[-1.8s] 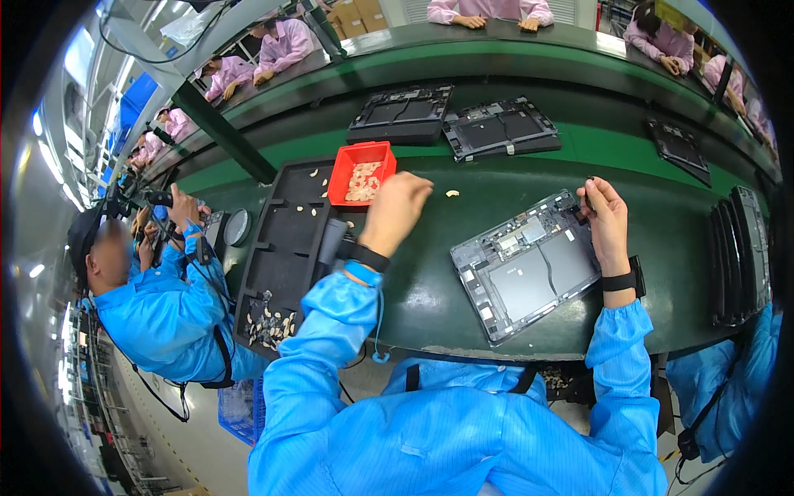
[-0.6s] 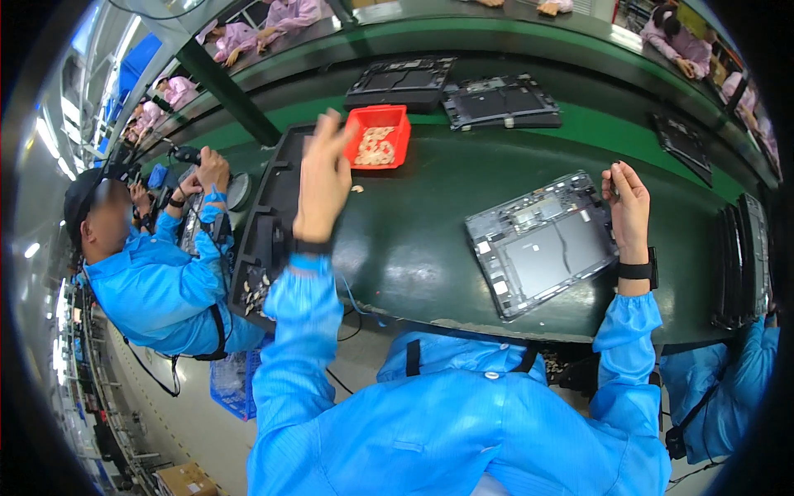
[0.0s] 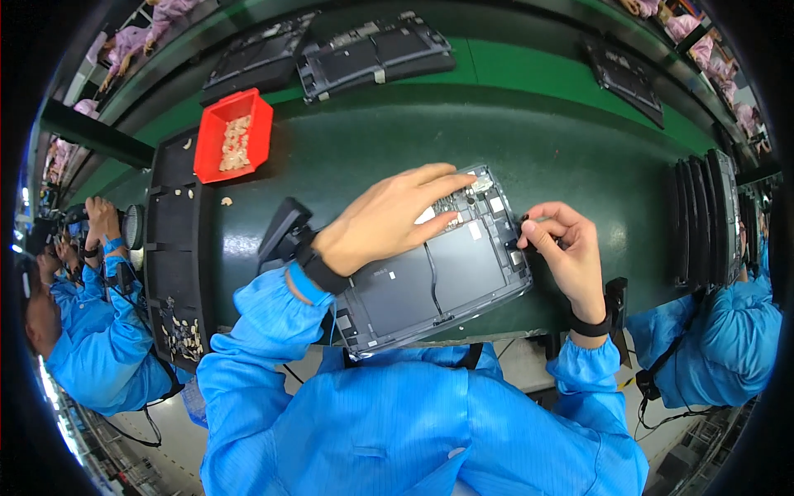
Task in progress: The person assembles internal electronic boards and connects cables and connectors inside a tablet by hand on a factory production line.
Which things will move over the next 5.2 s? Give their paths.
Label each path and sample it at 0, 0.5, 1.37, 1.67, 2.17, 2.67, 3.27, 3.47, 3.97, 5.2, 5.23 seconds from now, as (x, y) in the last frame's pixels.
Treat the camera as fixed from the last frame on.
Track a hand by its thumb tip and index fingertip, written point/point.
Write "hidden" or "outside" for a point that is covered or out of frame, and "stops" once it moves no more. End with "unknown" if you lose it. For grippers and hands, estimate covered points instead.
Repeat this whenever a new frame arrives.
open tablet chassis on foam pad: (428, 263) (418, 265) (418, 267) (418, 265) (418, 264) (420, 264) (432, 256) (438, 254) (440, 253) (407, 243) (409, 240)
small black flex cable module: (520, 233) (486, 224) (476, 227) (474, 227) (476, 227) (481, 220) (502, 217) (500, 221) hidden hidden hidden
left hand: (450, 217)/(469, 182) (426, 226)/(458, 208) (426, 232)/(449, 216) (426, 232)/(449, 216) (427, 229)/(451, 214) (431, 228)/(456, 213) (486, 241)/(494, 226) (484, 246)/(497, 231) (487, 244)/(490, 231) (489, 307)/(486, 228) (491, 303)/(487, 227)
right hand: (523, 226)/(523, 216) (486, 210)/(487, 216) (477, 213)/(478, 221) (475, 215)/(476, 221) (476, 215)/(477, 222) (486, 206)/(502, 201) (543, 196)/(547, 191) (553, 199)/(551, 197) (551, 200)/(547, 199) (504, 218)/(513, 225) (507, 217)/(516, 225)

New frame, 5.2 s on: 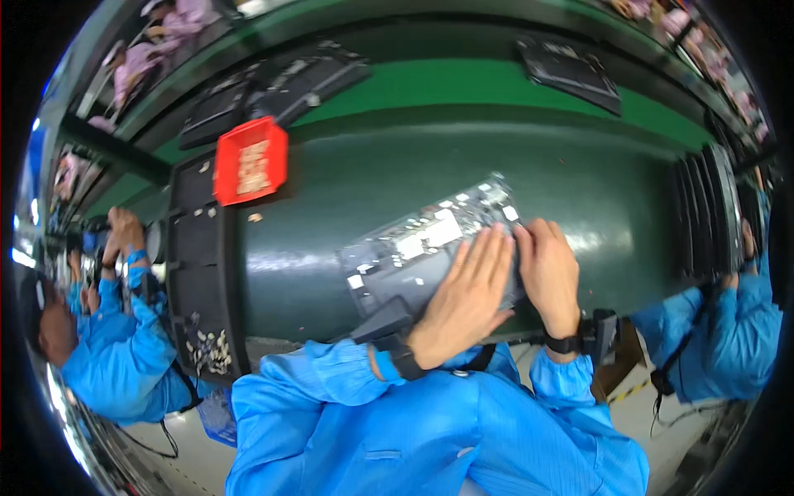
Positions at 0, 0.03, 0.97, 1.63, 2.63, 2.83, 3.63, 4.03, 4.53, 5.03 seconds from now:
open tablet chassis on foam pad: (432, 258) (433, 255) (468, 46) (384, 48) stops
open tablet chassis on striped foam pad: (310, 81) (310, 81) (310, 81) (290, 81) (501, 223) (441, 232) (433, 248) stops
small black flex cable module: hidden hidden hidden hidden hidden hidden (202, 316) (196, 313) (375, 163) (370, 161)
left hand: (508, 316)/(504, 241) (510, 311)/(505, 240) (493, 215)/(500, 193) (499, 247)/(512, 214) (446, 233)/(424, 188) (391, 255)/(368, 217) (205, 321)/(202, 326) (194, 317)/(193, 315) (364, 162)/(372, 150) (364, 168)/(361, 154)
right hand: (520, 230)/(529, 237) (522, 230)/(531, 237) (524, 44)/(527, 48) (306, 62)/(339, 57) (570, 241)/(567, 215) (577, 110)/(584, 116) (587, 103)/(585, 111) (611, 112)/(606, 116) (372, 181)/(365, 181) (383, 171)/(374, 171)

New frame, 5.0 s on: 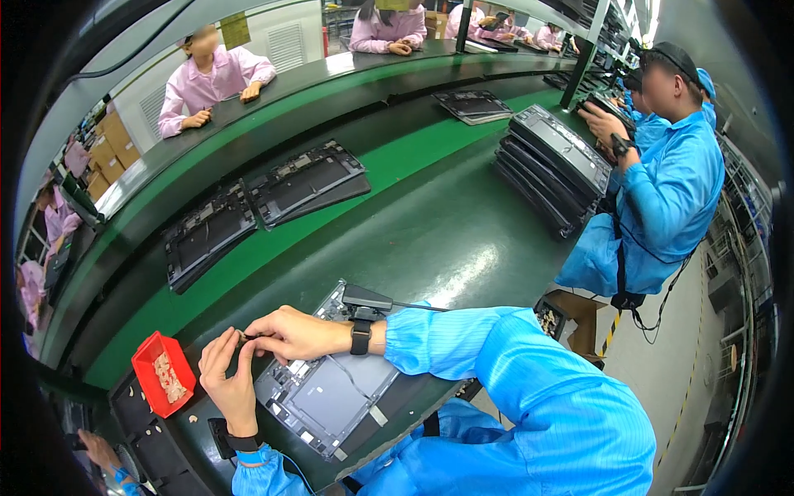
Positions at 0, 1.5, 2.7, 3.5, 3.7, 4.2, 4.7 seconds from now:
open tablet chassis on striped foam pad: (329, 378) (329, 378) (329, 378) (329, 378) (329, 378) (339, 377) (366, 386)
small black flex cable module: (244, 337) (242, 337) (245, 338) (256, 324) (260, 343) (326, 310) (387, 338)
left hand: (244, 345)/(235, 335) (232, 347)/(226, 338) (244, 346)/(237, 335) (229, 347)/(234, 344) (249, 343)/(261, 336) (310, 339)/(296, 301) (347, 376)/(348, 339)
right hand: (257, 342)/(252, 343) (248, 343)/(238, 344) (264, 344)/(243, 333) (266, 333)/(243, 322) (276, 353)/(235, 329) (320, 292)/(310, 290) (383, 337)/(377, 320)

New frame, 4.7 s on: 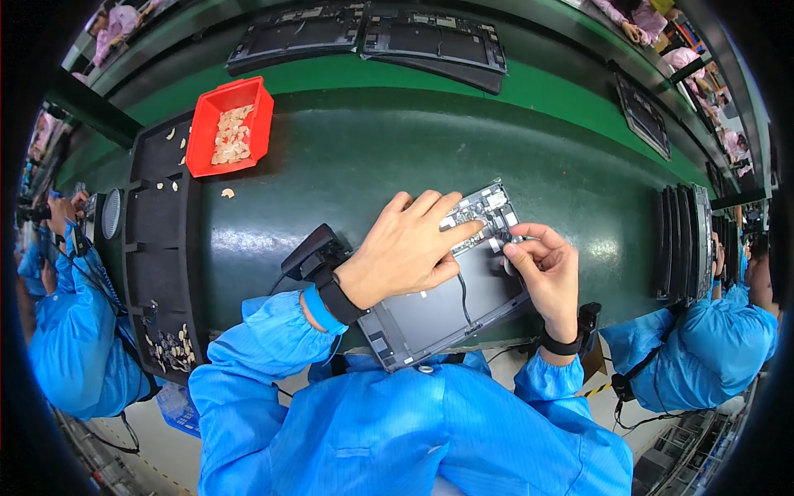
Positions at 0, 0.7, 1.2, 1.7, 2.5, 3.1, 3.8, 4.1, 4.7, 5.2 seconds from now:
small black flex cable module: (509, 250) (492, 238) (491, 241) (489, 241) (488, 240) (491, 229) (516, 239) (515, 244) (510, 241) (501, 235)
left hand: (444, 255)/(478, 223) (447, 255)/(467, 235) (447, 259)/(468, 236) unknown
right hand: (508, 248)/(512, 228) (496, 231)/(497, 222) (492, 232)/(493, 231) (491, 231)/(491, 231) (491, 233)/(489, 232) (490, 225)/(495, 213) (526, 220)/(534, 205) (526, 231)/(537, 217) (538, 216)/(541, 214) (534, 215)/(537, 212)

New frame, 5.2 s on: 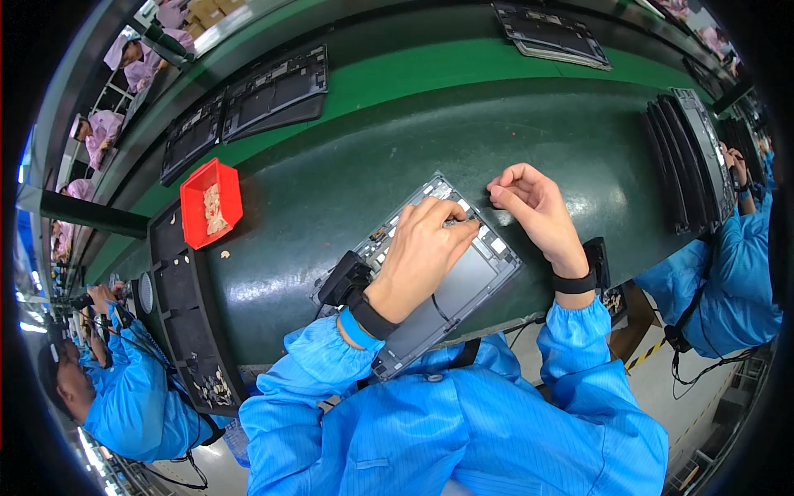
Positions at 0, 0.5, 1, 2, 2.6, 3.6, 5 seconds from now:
open tablet chassis on striped foam pad: (422, 275) (421, 278) (388, 278) (367, 36) hidden (295, 67) (295, 67)
open tablet chassis on foam pad: (274, 93) (274, 93) (274, 93) (274, 93) (282, 78) (442, 172) (421, 191)
small black flex cable module: hidden hidden hidden hidden hidden (230, 366) (339, 170)
left hand: (470, 239)/(474, 226) (471, 241)/(472, 227) (485, 304)/(460, 235) (455, 242)/(462, 235) (474, 231)/(475, 225) (232, 371)/(222, 363) (335, 172)/(330, 155)
right hand: (495, 191)/(499, 186) (491, 198)/(494, 195) (472, 210)/(484, 201) (423, 41)/(441, 30) (376, 35)/(371, 22) (531, 157)/(528, 139) (346, 180)/(334, 162)

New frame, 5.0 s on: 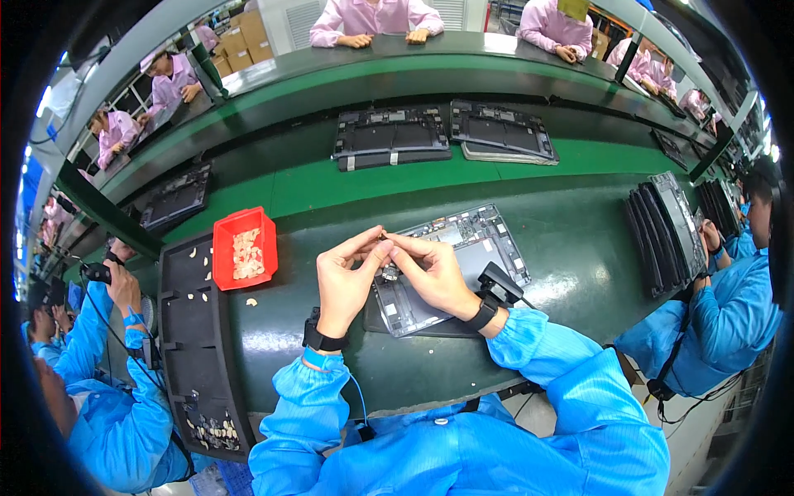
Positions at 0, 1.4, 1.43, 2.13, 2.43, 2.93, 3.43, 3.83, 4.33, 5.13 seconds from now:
open tablet chassis on foam pad: (449, 269) (449, 269) (449, 269) (449, 269) (449, 269) (445, 310) (449, 330) stops
small black flex cable module: (386, 242) (379, 272) (378, 272) (380, 262) (431, 265) (511, 261) (495, 292) stops
left hand: (383, 243)/(378, 227) (373, 265)/(375, 258) (371, 264)/(373, 259) (370, 258)/(363, 260) (432, 284)/(431, 282) (461, 302)/(476, 265) (467, 310)/(477, 286) (468, 308)/(468, 284) (469, 307)/(468, 285) (471, 305)/(478, 288)
right hand: (392, 251)/(381, 234) (388, 275)/(376, 268) (387, 275)/(375, 268) (388, 269)/(379, 254) (438, 268)/(430, 251) (511, 250)/(509, 249) (495, 281)/(496, 285) (491, 284)/(492, 288) (489, 285)/(490, 289) (491, 283)/(492, 280)

